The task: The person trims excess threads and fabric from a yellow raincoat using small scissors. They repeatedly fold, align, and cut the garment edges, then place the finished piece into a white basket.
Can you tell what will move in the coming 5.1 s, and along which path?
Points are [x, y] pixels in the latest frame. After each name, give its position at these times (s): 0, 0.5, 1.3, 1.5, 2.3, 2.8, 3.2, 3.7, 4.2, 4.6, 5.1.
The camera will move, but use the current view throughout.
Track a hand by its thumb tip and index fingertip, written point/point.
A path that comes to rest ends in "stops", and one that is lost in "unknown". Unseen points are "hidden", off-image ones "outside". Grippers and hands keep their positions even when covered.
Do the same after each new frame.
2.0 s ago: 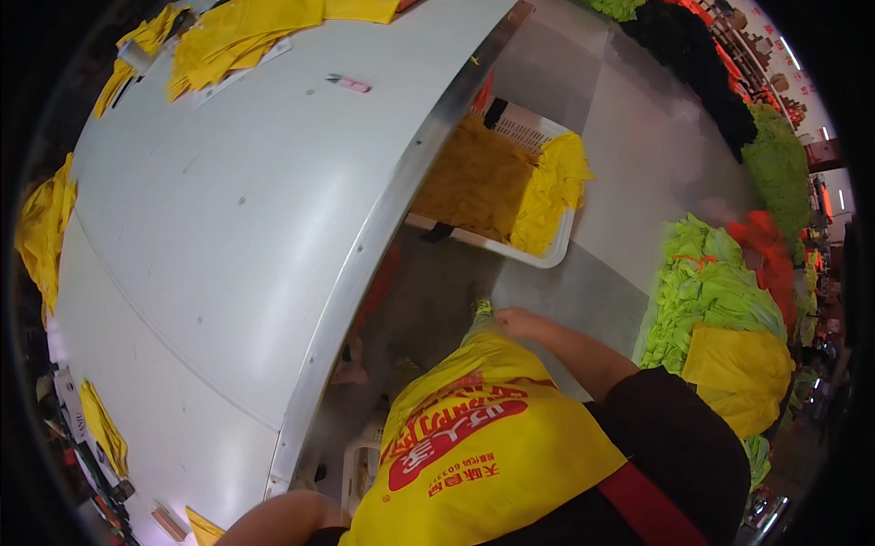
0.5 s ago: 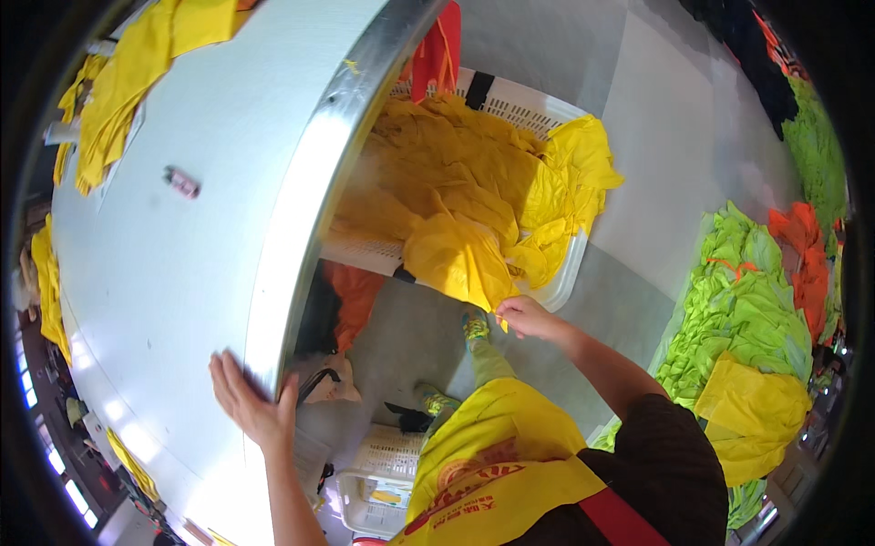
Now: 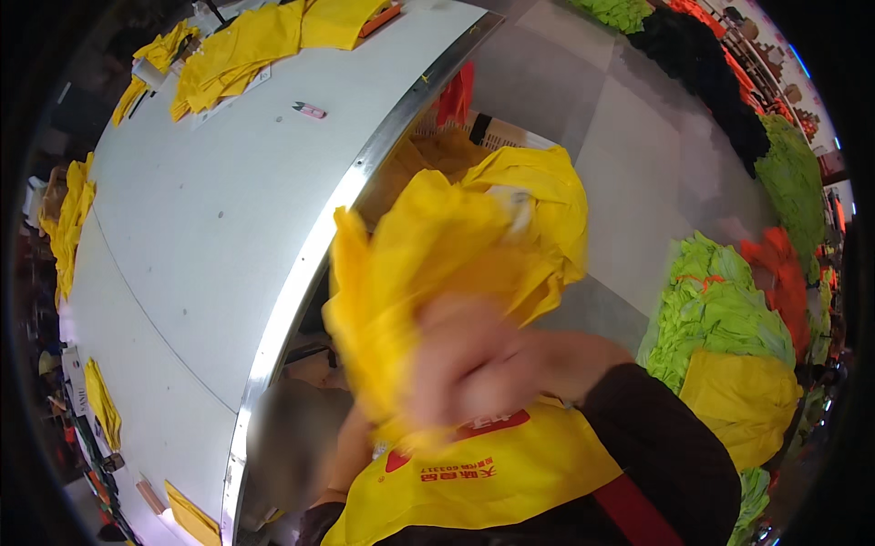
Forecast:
yellow hooded raincoat: [444, 259] [248, 512] outside outside outside [122, 421] [172, 329] [201, 326] [177, 340] [170, 333] [184, 339]
left hand: [422, 325]/[408, 294] [295, 420]/[273, 388] [208, 537]/[191, 524] [202, 537]/[185, 524] outside unknown
right hand: [461, 429]/[460, 451] outside outside outside outside/[353, 524] unknown

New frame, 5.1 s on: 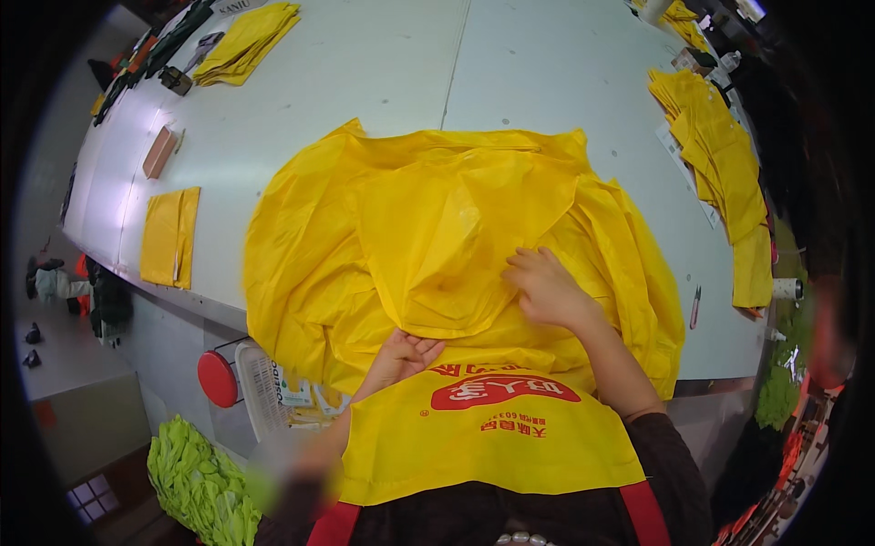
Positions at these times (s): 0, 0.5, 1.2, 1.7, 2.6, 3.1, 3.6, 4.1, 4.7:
yellow hooded raincoat: [458, 259] [457, 272] [468, 291] [478, 274] [480, 282] [465, 282] [463, 284] [467, 282] [492, 285]
small pink scissors: [694, 307] [694, 307] [694, 307] [694, 307] [702, 276] [494, 221] [492, 220] [509, 226] [591, 224]
left hand: [424, 344]/[427, 309] [412, 326]/[418, 320] [338, 304]/[362, 312] [483, 246]/[480, 237] [461, 217]/[458, 211] [464, 219]/[461, 215] [465, 229]/[463, 223] [447, 253]/[447, 249] [512, 281]/[510, 267]
right hand: [522, 286]/[509, 268] [459, 302]/[456, 287] [513, 316]/[504, 288] [584, 304]/[575, 295] [705, 276]/[693, 268] [504, 214]/[499, 238] [499, 209]/[497, 233] [518, 220]/[516, 242] [577, 231]/[588, 228]

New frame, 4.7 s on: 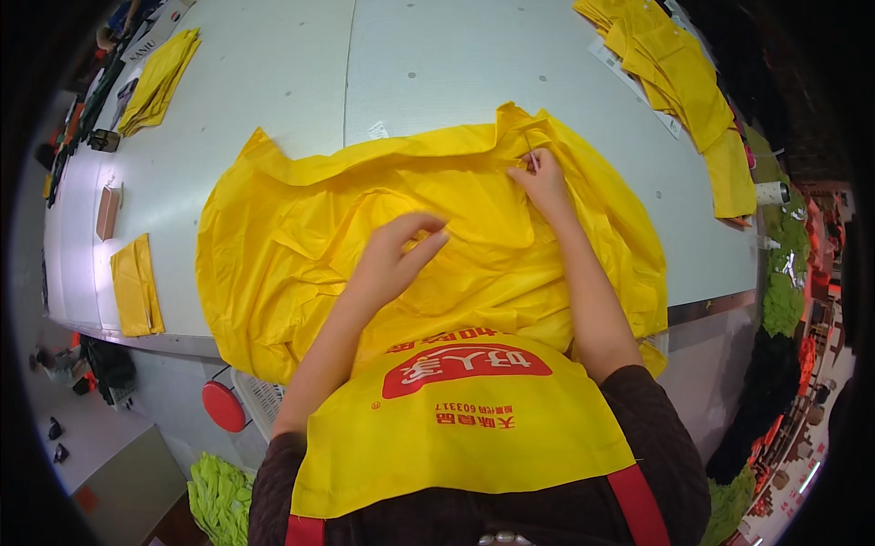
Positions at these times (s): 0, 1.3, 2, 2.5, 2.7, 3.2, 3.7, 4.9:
yellow hooded raincoat: [437, 246] [422, 249] [425, 252] [420, 253] [419, 259] [410, 258] [410, 259] [432, 240]
small pink scissors: [532, 157] [521, 172] [441, 265] [448, 269] [445, 240] [453, 270] [461, 252] [536, 168]
left hand: [439, 238]/[436, 224] [467, 190]/[466, 199] [382, 184]/[388, 189] [378, 222]/[378, 229] [399, 246]/[395, 250] [440, 248]/[445, 234] [457, 252]/[464, 223] [447, 268]/[446, 259]
right hand: [517, 168]/[529, 162] [512, 191]/[508, 187] [454, 269]/[444, 251] [448, 273]/[450, 259] [459, 252]/[453, 257] [476, 264]/[468, 279] [482, 251]/[477, 268] [526, 180]/[528, 178]

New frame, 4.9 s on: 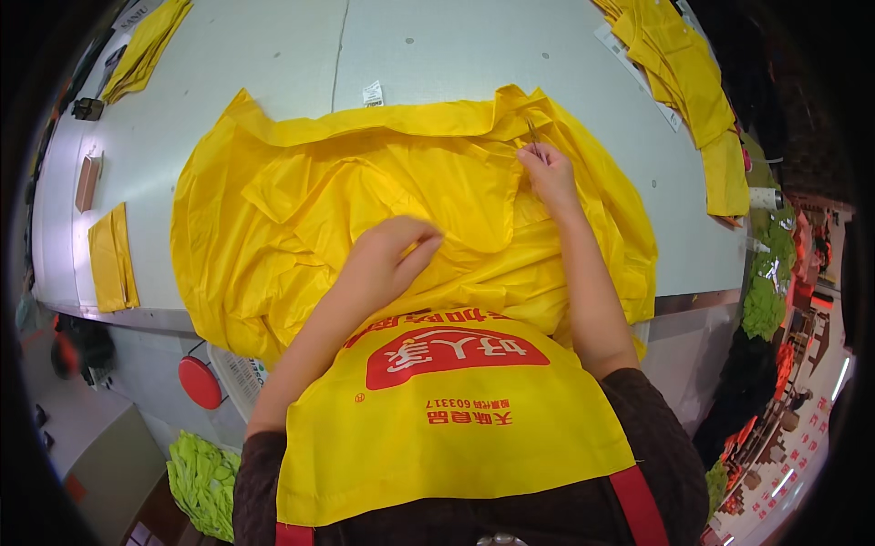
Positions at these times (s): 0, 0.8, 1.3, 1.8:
small pink scissors: [535, 142] [539, 147] [546, 162] [500, 207]
left hand: [434, 241]/[433, 230] [490, 168]/[488, 172] [468, 163]/[473, 166] [471, 167]/[476, 171]
right hand: [520, 155]/[523, 154] [510, 165]/[513, 153] [518, 176]/[520, 169] [516, 206]/[501, 227]

